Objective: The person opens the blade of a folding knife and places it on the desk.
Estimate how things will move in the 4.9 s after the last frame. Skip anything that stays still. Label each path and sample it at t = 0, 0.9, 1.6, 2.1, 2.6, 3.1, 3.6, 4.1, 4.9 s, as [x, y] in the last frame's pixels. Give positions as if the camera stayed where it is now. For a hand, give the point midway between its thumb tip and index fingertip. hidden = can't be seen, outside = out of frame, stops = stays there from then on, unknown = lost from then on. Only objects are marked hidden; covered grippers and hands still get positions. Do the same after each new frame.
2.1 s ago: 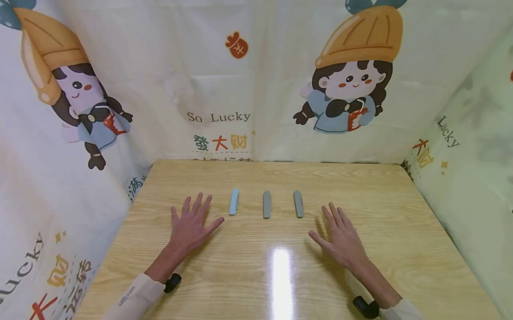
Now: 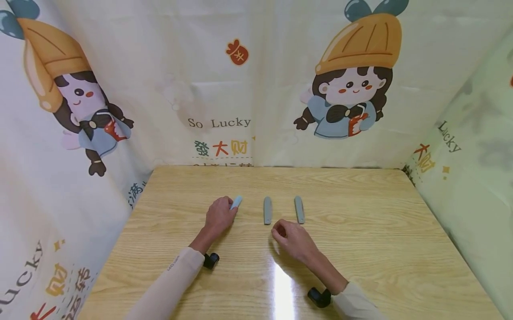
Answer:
light blue folding knife: [236, 204] [239, 210] [253, 217] [258, 227] [260, 235] [261, 237] [260, 236] [261, 237] [262, 242]
left hand: [233, 208] [239, 210] [253, 217] [259, 226] [261, 234] [261, 235] [261, 234] [261, 236] [262, 231]
right hand: [272, 234] [267, 226] [264, 223] [261, 226] [263, 236] [265, 239] [265, 235] [265, 237] [265, 241]

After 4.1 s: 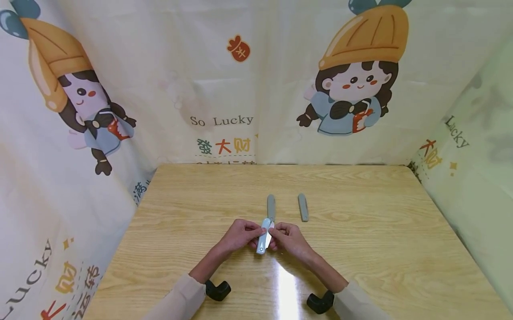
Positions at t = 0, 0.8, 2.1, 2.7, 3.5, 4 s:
light blue folding knife: [265, 236] [265, 240] [272, 248] [270, 250] [268, 246] [268, 242]
right hand: [268, 235] [268, 239] [274, 238] [277, 242] [284, 238] [289, 237]

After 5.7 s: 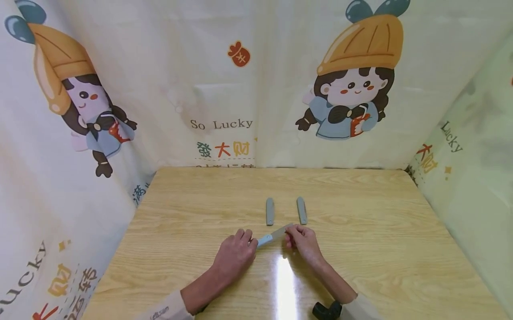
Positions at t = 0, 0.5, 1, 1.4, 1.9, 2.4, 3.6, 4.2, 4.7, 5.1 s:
light blue folding knife: [266, 239] [257, 223] [246, 215] [243, 214] stops
left hand: [250, 247] [249, 237] [244, 225] [241, 224] [238, 221] [235, 212] [265, 214] [267, 214] [269, 209] [271, 211]

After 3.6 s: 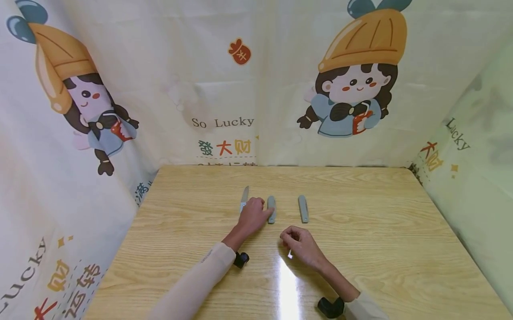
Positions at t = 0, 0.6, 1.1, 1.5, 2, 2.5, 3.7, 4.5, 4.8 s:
gray folding knife: [272, 210] [271, 207] [271, 205] [272, 210] [276, 220] [277, 229] [277, 232] [280, 252] [280, 254]
left hand: [266, 212] [268, 212] [270, 208] [272, 210] [275, 221] [277, 230] [276, 232] [277, 247] [275, 249]
right hand: [281, 239] [281, 240] [281, 240] [282, 236] [282, 228] [282, 231] [282, 232] [283, 242] [283, 244]

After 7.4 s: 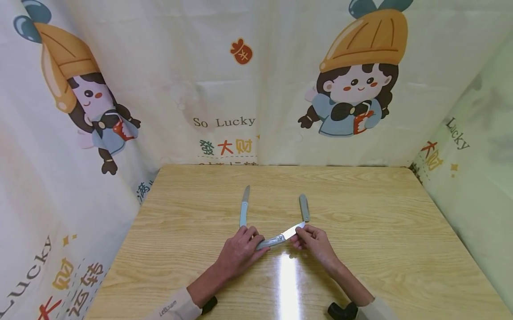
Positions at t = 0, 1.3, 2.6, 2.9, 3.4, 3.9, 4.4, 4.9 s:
gray folding knife: [277, 240] [275, 238] [274, 215] stops
left hand: [265, 248] [276, 244] [273, 225] [273, 224] [272, 218] [274, 228] stops
right hand: [296, 235] [278, 234] [280, 238] [280, 239] [283, 234] [300, 217] [306, 208] [305, 209]

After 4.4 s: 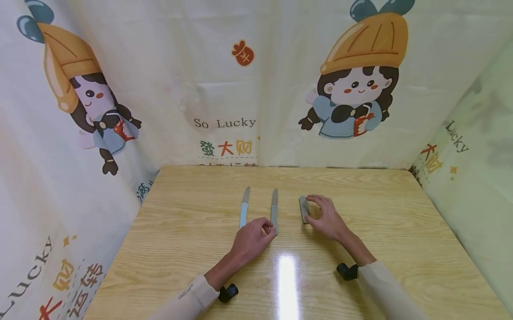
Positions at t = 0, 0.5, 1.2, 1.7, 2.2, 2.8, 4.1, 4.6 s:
gray folding knife: [304, 210] [304, 210] [304, 211] [300, 214] [284, 225] [280, 233] stops
right hand: [306, 210] [305, 210] [305, 211] [301, 214] [284, 227] [279, 234] [283, 232] [284, 233]

